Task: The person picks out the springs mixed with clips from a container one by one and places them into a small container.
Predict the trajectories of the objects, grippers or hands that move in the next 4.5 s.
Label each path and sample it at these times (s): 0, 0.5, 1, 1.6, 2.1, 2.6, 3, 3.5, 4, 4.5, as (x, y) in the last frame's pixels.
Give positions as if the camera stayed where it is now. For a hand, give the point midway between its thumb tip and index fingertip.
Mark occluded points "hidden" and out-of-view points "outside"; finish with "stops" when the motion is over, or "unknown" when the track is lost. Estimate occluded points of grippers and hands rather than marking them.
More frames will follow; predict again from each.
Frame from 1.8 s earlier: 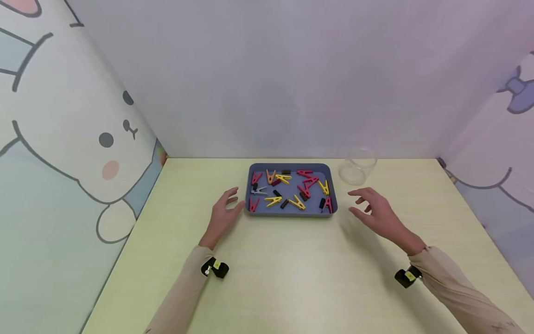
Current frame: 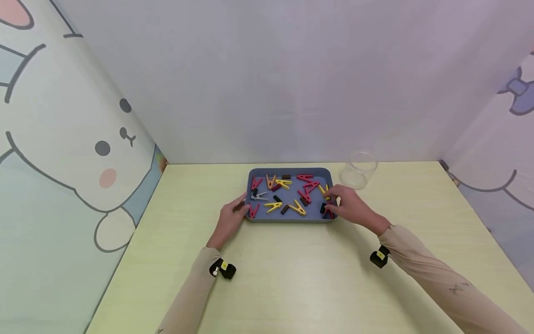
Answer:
black spring: (323, 209) (323, 209) (322, 207) (322, 205) (322, 204) (323, 202) (325, 201) (326, 200) (328, 196) (332, 191)
right hand: (326, 205) (322, 207) (322, 211) (322, 212) (320, 208) (323, 207) (326, 207) (328, 206) (331, 202) (335, 197)

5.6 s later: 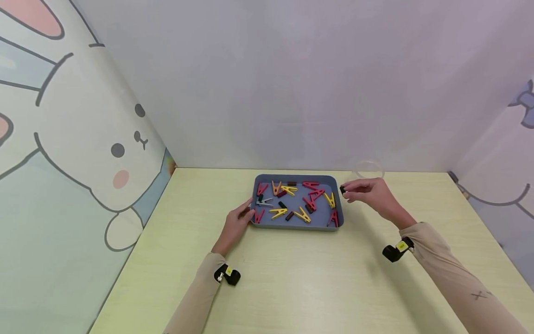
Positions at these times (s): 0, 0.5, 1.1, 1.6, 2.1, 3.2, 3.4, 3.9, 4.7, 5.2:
black spring: (343, 189) (348, 184) (355, 178) (359, 175) (362, 172) (369, 168) (370, 168) (370, 169) (352, 185) (352, 185)
right hand: (347, 193) (353, 189) (361, 183) (365, 179) (368, 176) (374, 170) stops

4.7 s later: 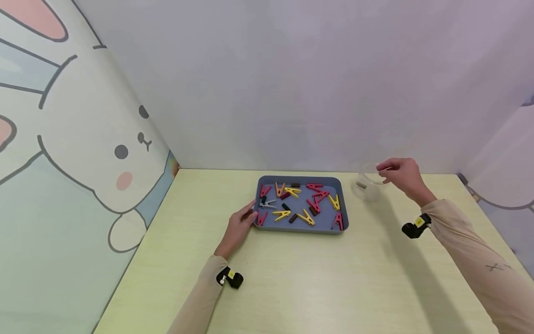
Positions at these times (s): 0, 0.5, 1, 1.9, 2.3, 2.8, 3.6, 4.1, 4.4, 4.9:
right hand: (384, 171) (381, 169) (373, 171) (358, 177) (351, 181) (344, 186) (336, 194) (329, 198) (326, 199) (320, 202)

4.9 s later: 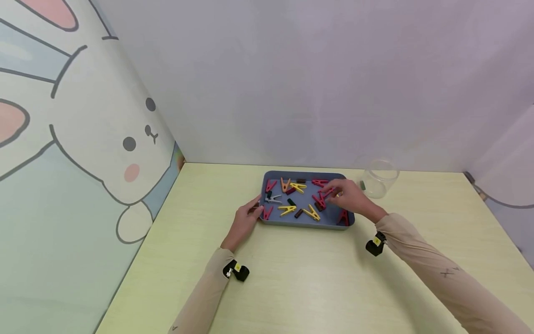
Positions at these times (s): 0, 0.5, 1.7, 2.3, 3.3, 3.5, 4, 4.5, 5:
dark red spring: (319, 207) (319, 207) (318, 206) (319, 207) (323, 207) (323, 207) (326, 207) (329, 204) (332, 200)
right hand: (327, 198) (321, 202) (318, 208) (318, 213) (323, 212) (325, 211) (328, 209) (331, 208) (334, 205)

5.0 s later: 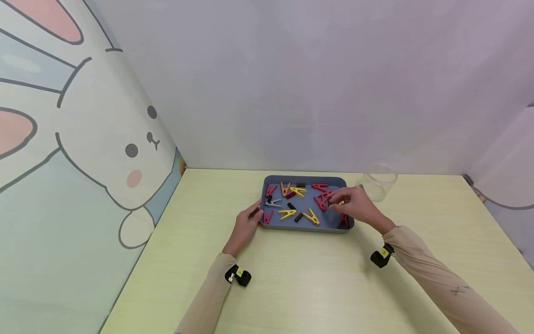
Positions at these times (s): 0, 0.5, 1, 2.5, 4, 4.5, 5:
dark red spring: (330, 203) (333, 199) (339, 194) (358, 184) (372, 177) (375, 176) (378, 174)
right hand: (332, 208) (335, 204) (341, 200) (357, 189) (371, 180) (375, 178) (379, 176)

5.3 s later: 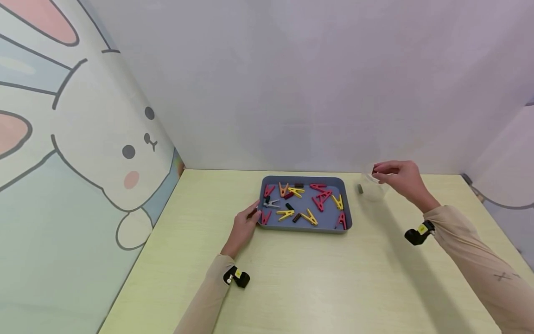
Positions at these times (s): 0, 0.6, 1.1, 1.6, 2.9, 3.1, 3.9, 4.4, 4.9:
dark red spring: (375, 171) (375, 171) (367, 192) (367, 192) (367, 192) (367, 192) hidden hidden hidden
right hand: (377, 174) (380, 173) (381, 173) (381, 170) (369, 177) (366, 178) (355, 185) (345, 188) (335, 194)

